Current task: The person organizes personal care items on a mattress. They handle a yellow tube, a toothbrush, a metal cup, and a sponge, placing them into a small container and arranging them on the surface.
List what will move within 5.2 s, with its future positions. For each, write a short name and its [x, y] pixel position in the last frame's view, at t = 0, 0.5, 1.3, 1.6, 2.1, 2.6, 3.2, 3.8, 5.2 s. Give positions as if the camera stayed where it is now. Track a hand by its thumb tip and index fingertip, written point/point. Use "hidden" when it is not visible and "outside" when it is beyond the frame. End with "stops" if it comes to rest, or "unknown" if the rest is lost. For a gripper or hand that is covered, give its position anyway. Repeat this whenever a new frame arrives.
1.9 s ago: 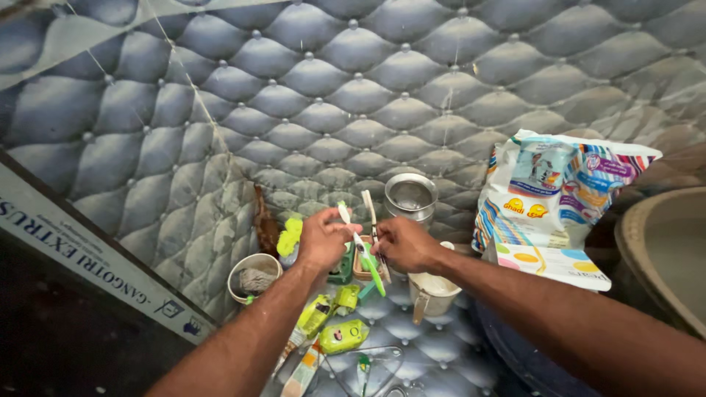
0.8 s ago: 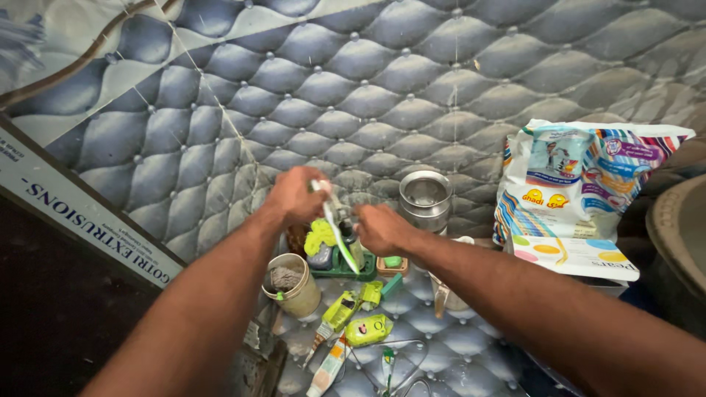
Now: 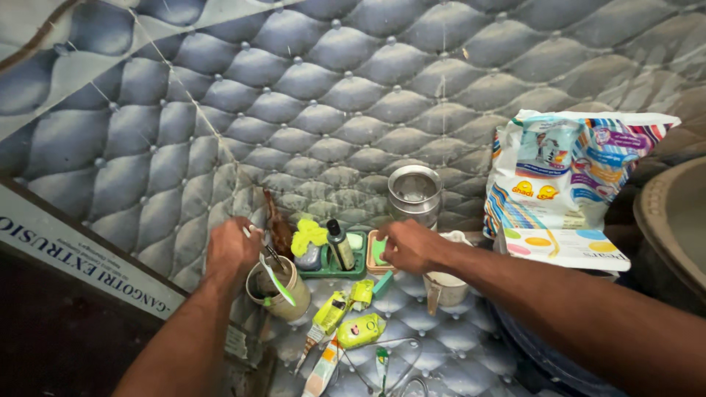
green and white toothbrush: [271, 276] [296, 243] [270, 284] [253, 254] [270, 266] [264, 267] [256, 270] stops
dark toothbrush with white head: [271, 256] [305, 232] [271, 259] hidden hidden hidden hidden hidden hidden
metal tongue cleaner: [405, 346] [405, 346] [405, 346] [405, 346] [405, 346] [405, 346] [392, 313] [382, 287] [354, 245]
left hand: [257, 229]/[250, 229] [277, 203]/[279, 209] [252, 239]/[243, 237] [236, 218]/[227, 218] [249, 242]/[240, 231] [278, 240]/[281, 225] [381, 303]/[376, 297] [375, 290]/[385, 294] [347, 243]/[355, 246]
right hand: [387, 257]/[382, 240] [329, 244]/[326, 250] [373, 261]/[374, 259] [379, 265]/[382, 262] [381, 275]/[382, 274] [390, 319]/[388, 318] [380, 292]/[385, 282] [421, 252]/[415, 264] [375, 251]/[381, 256]

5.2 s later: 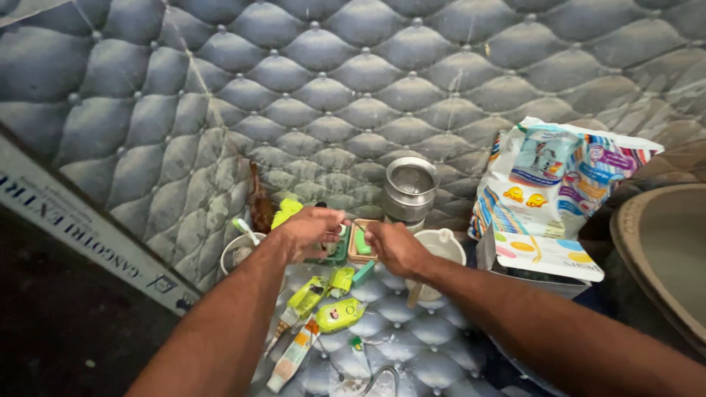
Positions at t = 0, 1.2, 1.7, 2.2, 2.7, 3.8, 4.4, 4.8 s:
metal tongue cleaner: [351, 224] [234, 245] hidden hidden hidden hidden hidden hidden
metal tongue cleaner with green tips: [384, 378] [384, 378] [384, 378] [384, 378] hidden [371, 246] [368, 230] [366, 234]
left hand: [340, 222]/[347, 226] [251, 204]/[241, 213] [278, 263]/[269, 256] [257, 258]/[258, 259] [255, 264]/[257, 259] [373, 235]/[377, 245] [380, 237]/[388, 242] [374, 244]/[378, 251]
right hand: [369, 234]/[374, 240] [387, 364]/[390, 348] [393, 349]/[389, 335] [398, 353]/[400, 339] [395, 357]/[395, 352] [424, 233]/[419, 235] [397, 213]/[386, 218] [399, 231]/[389, 232]

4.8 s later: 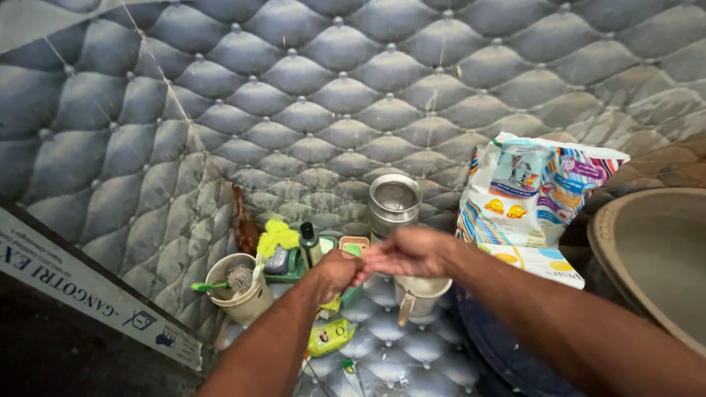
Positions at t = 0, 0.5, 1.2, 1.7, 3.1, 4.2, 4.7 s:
metal tongue cleaner with green tips: [354, 253] [369, 267] [343, 239] [313, 246] [234, 278] [213, 282] [213, 282]
left hand: [362, 263]/[367, 271] [366, 267]/[374, 272] [343, 238]/[347, 248] [302, 239]/[301, 244] [262, 299]/[246, 275] [292, 326]/[288, 321] [293, 346]/[294, 342]
right hand: [386, 249]/[377, 251] [410, 252]/[403, 258] [349, 241]/[348, 248] [323, 255]/[324, 256] [361, 296]/[363, 292] [359, 291]/[360, 289] [368, 294]/[372, 290]

